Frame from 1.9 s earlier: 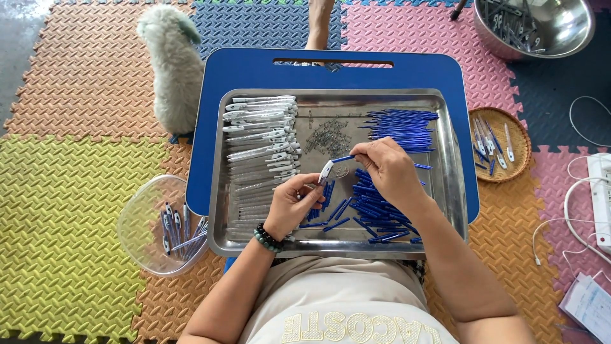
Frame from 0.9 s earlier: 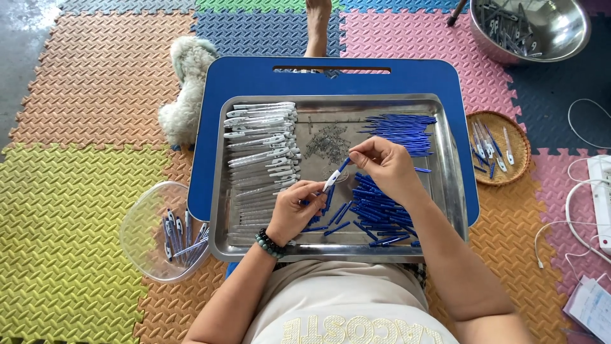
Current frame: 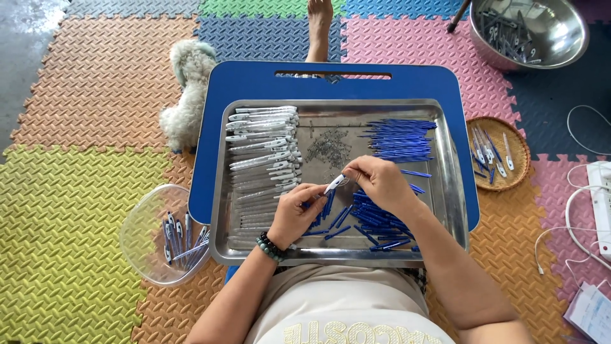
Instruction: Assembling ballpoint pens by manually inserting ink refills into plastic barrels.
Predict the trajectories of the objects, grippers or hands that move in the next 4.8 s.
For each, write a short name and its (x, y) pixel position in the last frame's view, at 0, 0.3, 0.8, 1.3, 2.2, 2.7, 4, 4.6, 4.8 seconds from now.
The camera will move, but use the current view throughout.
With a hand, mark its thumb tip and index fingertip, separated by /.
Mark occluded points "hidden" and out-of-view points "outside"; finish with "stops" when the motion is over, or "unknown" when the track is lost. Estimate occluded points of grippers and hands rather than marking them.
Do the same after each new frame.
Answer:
clear pen barrel with white clip: (330, 188) (329, 188) (301, 178) (110, 229) hidden hidden hidden hidden hidden
clear pen barrel with white clip: hidden hidden hidden hidden (319, 170) (335, 173) (332, 171) (339, 183) (335, 183)
left hand: (324, 198)/(327, 185) (324, 198)/(327, 188) (294, 189)/(298, 180) (159, 199)/(143, 189) (313, 185)/(318, 175) (329, 186)/(333, 177) (324, 185)/(329, 177) (328, 197)/(334, 189) (328, 196)/(334, 182)
right hand: (348, 170)/(346, 176) (345, 172)/(343, 176) (345, 165)/(339, 161) (329, 172)/(330, 175) (348, 165)/(345, 148) (339, 174)/(338, 155) (352, 157)/(352, 134) (351, 163)/(351, 157) (364, 162)/(361, 157)

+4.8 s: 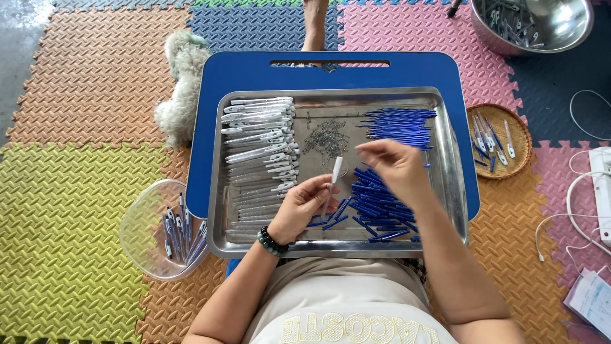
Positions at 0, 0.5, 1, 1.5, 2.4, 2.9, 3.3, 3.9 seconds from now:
thin blue ink refill: hidden (401, 161) (374, 164) (377, 161) hidden hidden hidden hidden
right hand: (363, 156)/(361, 151) (411, 178)/(412, 175) (393, 160)/(391, 161) (398, 153)/(396, 153) (360, 187)/(363, 184) (360, 161)/(351, 155) (360, 163)/(353, 151) (354, 148)/(357, 145)

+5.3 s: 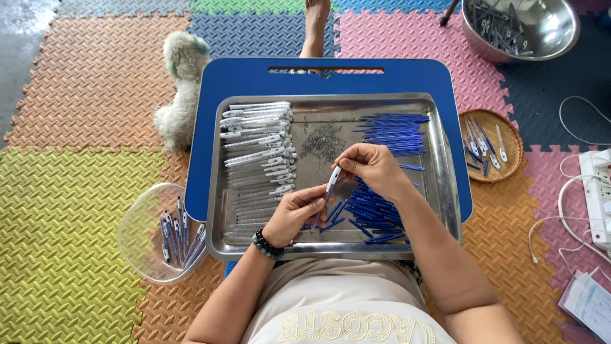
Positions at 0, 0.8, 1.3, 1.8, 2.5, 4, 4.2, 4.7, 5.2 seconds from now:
clear pen barrel with white clip: (331, 185) (322, 182) (148, 222) hidden hidden hidden hidden hidden hidden
clear pen barrel with white clip: hidden hidden hidden hidden (301, 182) (318, 186) (318, 180) (325, 189) (332, 195)
thin blue ink refill: hidden hidden hidden hidden hidden (384, 166) (385, 165) (341, 179) (349, 177)
left hand: (322, 200)/(328, 184) (312, 199)/(319, 184) (144, 237)/(146, 229) (263, 203)/(271, 194) (299, 186)/(304, 171) (324, 187)/(318, 166) (320, 185)/(321, 163) (328, 197)/(329, 169) (332, 203)/(338, 178)
right hand: (340, 160)/(339, 163) (340, 157)/(333, 150) (332, 176)/(332, 174) (335, 166)/(332, 165) (336, 164)/(332, 153) (392, 172)/(392, 167) (393, 167)/(395, 162) (350, 179)/(341, 180) (358, 173)/(350, 174)

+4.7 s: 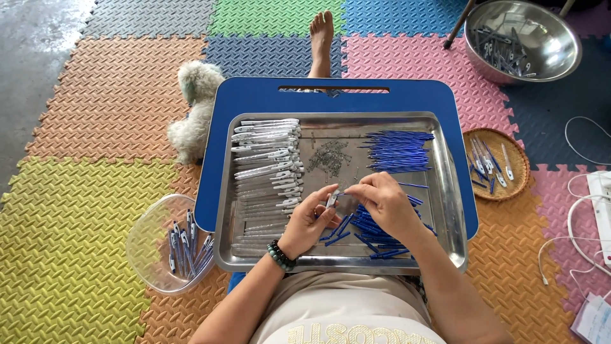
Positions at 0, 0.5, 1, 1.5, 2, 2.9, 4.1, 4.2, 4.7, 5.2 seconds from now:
short blue pen plunger: hidden hidden hidden hidden (344, 191) (346, 179) (342, 188) (342, 189) (348, 177) hidden
left hand: (333, 211)/(335, 183) (338, 217)/(343, 192) (332, 211)/(333, 183) (328, 205)/(326, 179) (332, 210)/(333, 186) (336, 214)/(338, 190) (336, 213)/(336, 193) (336, 213)/(336, 194) (332, 210)/(336, 195) (331, 213)/(336, 202)
right hand: (355, 194)/(347, 194) (363, 188)/(355, 188) (351, 187)/(348, 185) (344, 208)/(348, 205) (352, 196)/(347, 187) (343, 183)/(342, 155) (348, 178)/(346, 174) (347, 179)/(347, 176) (352, 168)/(349, 171) (351, 175)/(349, 180)

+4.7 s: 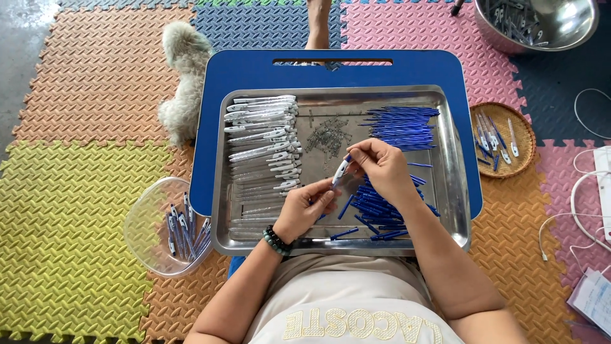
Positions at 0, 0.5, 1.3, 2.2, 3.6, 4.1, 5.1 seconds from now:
clear pen barrel with white clip: (338, 177) (338, 179) (342, 182) (139, 184) hidden hidden hidden
clear pen barrel with white clip: hidden hidden hidden hidden hidden (277, 199) (323, 175)
left hand: (331, 193)/(335, 178) (330, 196)/(335, 184) (333, 199)/(339, 187) (153, 205)/(140, 187) (282, 226)/(282, 209) (279, 208)/(279, 194) (340, 176)/(340, 171)
right hand: (353, 150)/(349, 153) (351, 156)/(349, 161) (351, 158)/(358, 165) (354, 174)/(350, 169) (357, 176)/(360, 165) (355, 168)/(357, 166) (349, 170)/(347, 164)

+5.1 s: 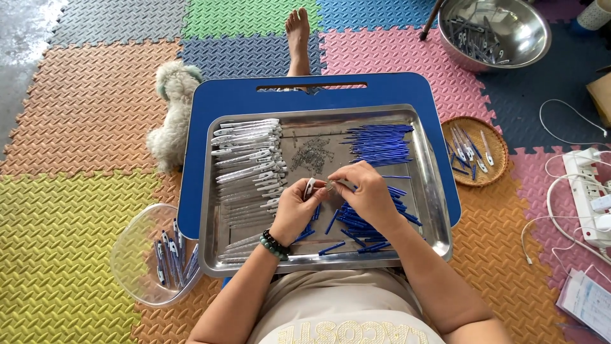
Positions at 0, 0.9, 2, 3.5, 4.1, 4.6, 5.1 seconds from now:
clear pen barrel with white clip: (308, 190) (320, 194) (326, 207) (326, 207) (330, 211) (326, 206) (333, 190)
short blue pen plunger: hidden hidden hidden (333, 190) (332, 181) (332, 187) (348, 161)
left hand: (324, 190)/(324, 186) (317, 196)/(327, 180) (323, 203)/(331, 185) (325, 208)/(330, 189) (328, 215)/(333, 197) (325, 208)/(328, 194) (325, 209)/(329, 194)
right hand: (332, 185)/(330, 178) (335, 181)/(329, 173) (369, 180)/(367, 178) (340, 185)/(336, 186) (332, 186)/(332, 150) (336, 177)/(334, 171) (345, 164)/(352, 152)

